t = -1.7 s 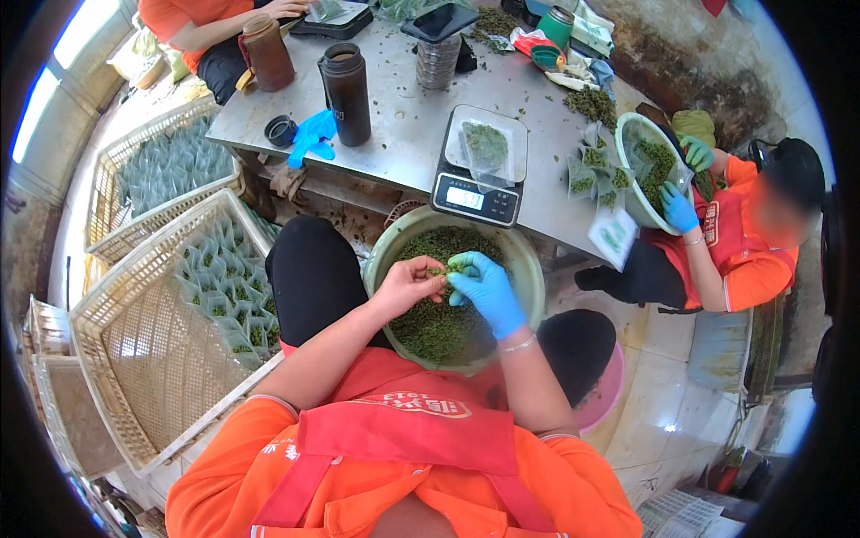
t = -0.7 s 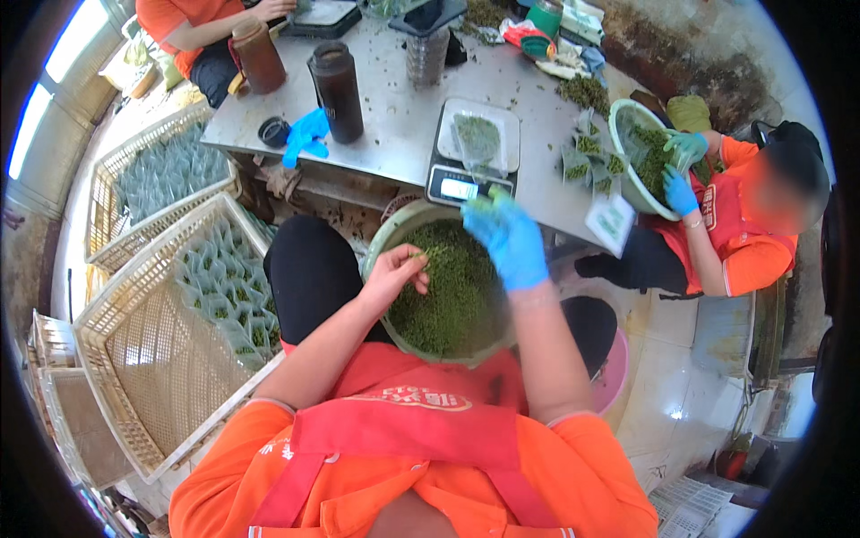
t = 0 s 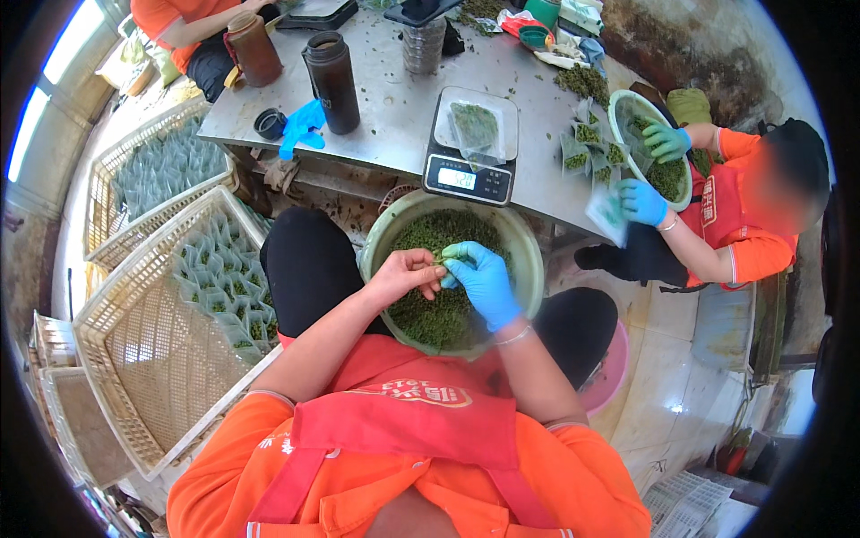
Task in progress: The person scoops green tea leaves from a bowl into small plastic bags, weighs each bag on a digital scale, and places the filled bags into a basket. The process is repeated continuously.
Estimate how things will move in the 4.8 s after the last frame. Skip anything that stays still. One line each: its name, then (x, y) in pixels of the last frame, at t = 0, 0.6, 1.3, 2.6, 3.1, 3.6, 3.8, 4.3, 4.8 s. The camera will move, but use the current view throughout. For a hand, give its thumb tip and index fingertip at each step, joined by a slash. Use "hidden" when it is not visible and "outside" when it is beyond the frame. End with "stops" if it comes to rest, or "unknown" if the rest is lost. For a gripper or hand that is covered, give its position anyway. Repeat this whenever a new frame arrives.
small clear bag of green leaves: (474, 128) (474, 128) (474, 128) (413, 165) (410, 168) (396, 168) (394, 166) (396, 168) (190, 260)
small clear bag of green leaves: hidden hidden hidden hidden hidden (584, 109) (586, 112) (532, 103) (474, 133)
green sprig: (441, 262) (478, 243) (446, 267) hidden hidden hidden hidden hidden hidden
left hand: (440, 270)/(435, 272) (437, 265)/(434, 271) (443, 264)/(440, 276) (409, 188)/(398, 157) (394, 188)/(397, 151) (400, 185)/(384, 155) (405, 178)/(377, 151) (408, 178)/(381, 155) (184, 262)/(181, 248)
right hand: (449, 262)/(447, 254) (489, 244)/(488, 237) (449, 274)/(448, 257) (419, 186)/(417, 180) (406, 195)/(400, 182) (453, 182)/(446, 160) (572, 121)/(573, 114) (526, 130)/(539, 104) (487, 232)/(481, 214)

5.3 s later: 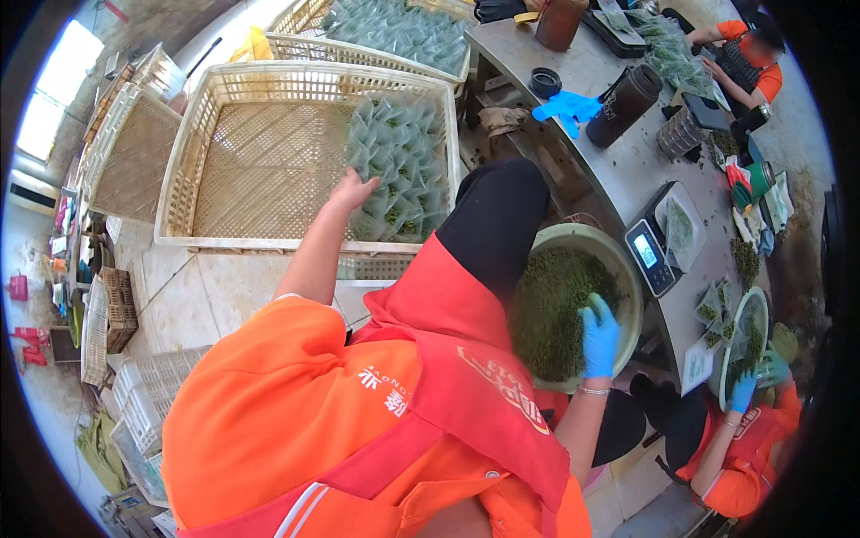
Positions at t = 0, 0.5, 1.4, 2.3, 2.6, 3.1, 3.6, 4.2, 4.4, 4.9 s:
green sprig: hidden hidden hidden hidden (573, 311) (582, 309) (594, 309) (627, 299) (649, 298) hidden
left hand: (373, 176)/(348, 167) (520, 204)/(527, 200) outside/(738, 487) (583, 263)/(584, 261) (566, 288)/(565, 285) (570, 312)/(577, 305) (584, 306)/(592, 299) (598, 239)/(601, 234) (604, 173)/(604, 164) (611, 217)/(616, 200)
right hand: (585, 310)/(591, 296) (554, 323)/(561, 323) (552, 333)/(564, 332) (665, 278)/(665, 268) (568, 312)/(574, 310) (586, 314)/(592, 305) (605, 317)/(611, 302) (628, 307)/(633, 295) (642, 307)/(653, 295) (661, 246)/(666, 233)

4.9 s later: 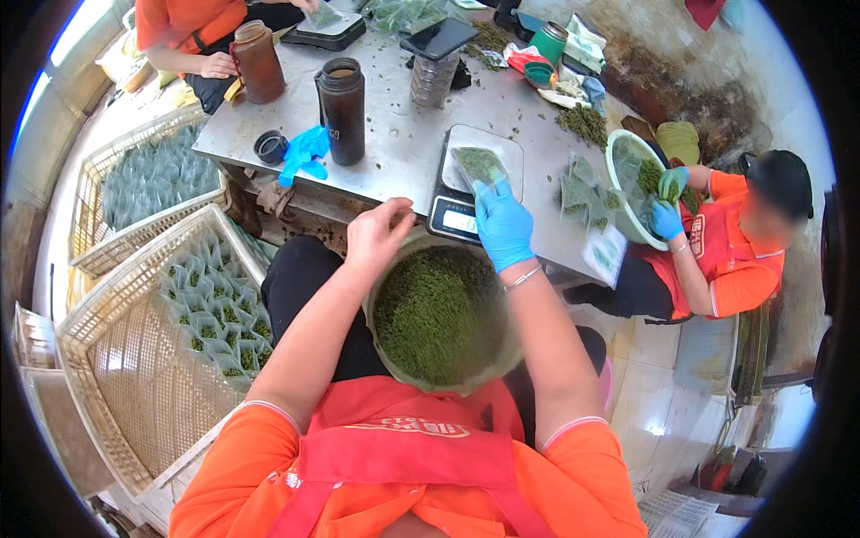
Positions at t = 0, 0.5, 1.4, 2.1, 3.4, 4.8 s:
small clear bag of green leaves: (480, 167) (418, 211) (402, 207) (194, 279) hidden hidden
small clear bag of green leaves: hidden hidden (576, 174) (495, 186) stops
left hand: (410, 218)/(403, 199) (409, 231)/(407, 191) (414, 227)/(382, 187) (190, 286)/(187, 272) (390, 302)/(391, 295) (222, 374)/(213, 372)
right hand: (477, 202)/(474, 186) (421, 236)/(413, 218) (580, 167)/(584, 170) (531, 242)/(534, 222) (474, 289)/(477, 261) (487, 244)/(492, 221)

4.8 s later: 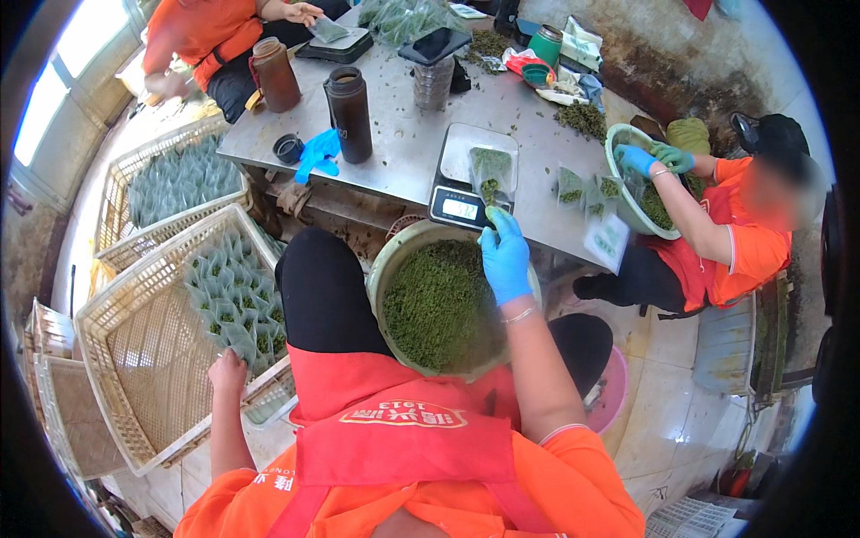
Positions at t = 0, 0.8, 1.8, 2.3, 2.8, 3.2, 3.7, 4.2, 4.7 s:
small clear bag of green leaves: (490, 176) (416, 196) (405, 195) (321, 200) (202, 341) hidden hidden hidden hidden
small clear bag of green leaves: hidden hidden (551, 149) (486, 162) stops
green sprig: hidden hidden hidden hidden hidden hidden (449, 305) (452, 290) (469, 285)
left hand: (238, 360)/(229, 359) (405, 215)/(399, 184) (412, 209)/(388, 184) (310, 212)/(306, 198) (215, 351)/(205, 349) (236, 341)/(204, 323) (445, 314)/(449, 296) (443, 297)/(448, 278) (435, 292)/(437, 290)
right hand: (485, 228)/(489, 207) (420, 216)/(416, 207) (542, 157)/(547, 147) (483, 207)/(491, 181) (454, 280)/(447, 263) (446, 328)/(454, 312) (458, 306)/(458, 298) (461, 284)/(455, 279) (483, 277)/(479, 269)

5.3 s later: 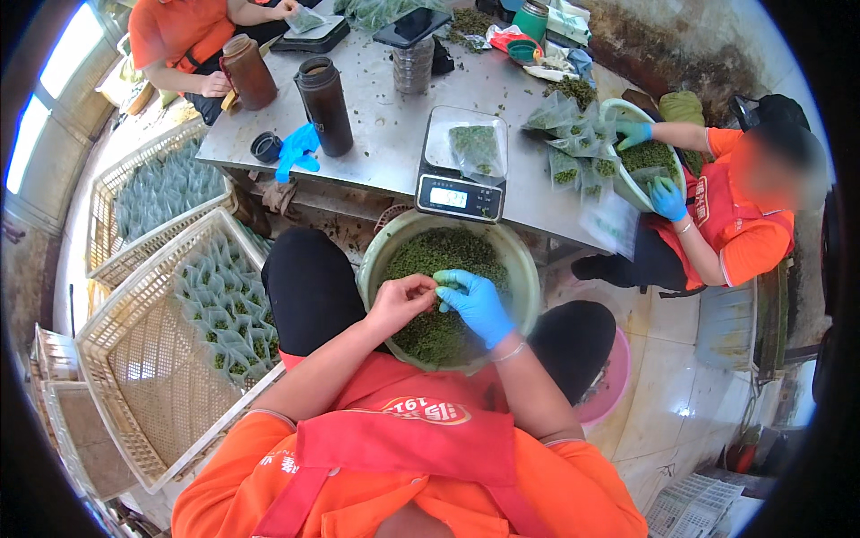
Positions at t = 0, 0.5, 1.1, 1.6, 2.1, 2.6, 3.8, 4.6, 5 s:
small clear bag of green leaves: (474, 149) (474, 149) (474, 149) (474, 149) (469, 141) (400, 184) (250, 215) hidden hidden
left hand: (432, 293)/(434, 290) (426, 290)/(425, 291) (459, 240)/(464, 204) (394, 211)/(394, 195) (399, 207)/(390, 188) (393, 212)/(387, 174) (242, 219)/(244, 204) (238, 384)/(225, 380) (344, 282)/(341, 276)
right hand: (442, 289)/(439, 274) (436, 297)/(434, 288) (488, 242)/(491, 218) (485, 242)/(485, 224) (466, 171)/(467, 161) (400, 214)/(396, 200) (501, 210)/(498, 191) (438, 328)/(447, 316) (446, 308)/(443, 299)

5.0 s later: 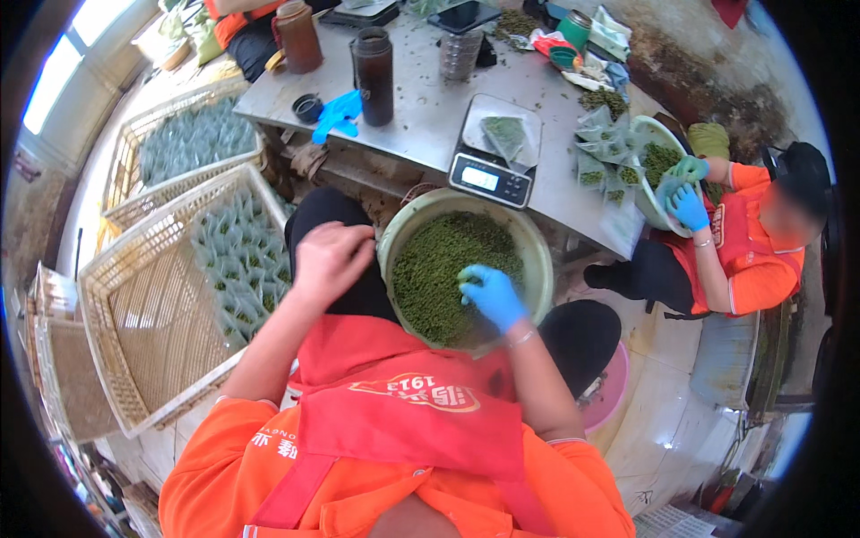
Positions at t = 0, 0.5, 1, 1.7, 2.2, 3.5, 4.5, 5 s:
small clear bag of green leaves: (504, 136) (507, 129) (439, 157) (426, 155) (387, 157) hidden hidden hidden
small clear bag of green leaves: hidden hidden hidden (589, 170) (518, 138) (508, 144) stops
green sprig: hidden hidden hidden hidden hidden (462, 281) (505, 195) (465, 254)
left hand: (369, 242)/(367, 235) (421, 173)/(416, 166) (422, 189)/(426, 152) (428, 178)/(405, 152) (383, 163)/(384, 156) (357, 246)/(360, 230) (450, 264)/(453, 246) (457, 268)/(458, 267)
right hand: (461, 288)/(459, 279) (506, 170)/(505, 153) (433, 189)/(433, 182) (576, 175)/(595, 161) (517, 155)/(516, 145) (453, 291)/(459, 286) (497, 214)/(508, 207) (478, 246)/(479, 238)

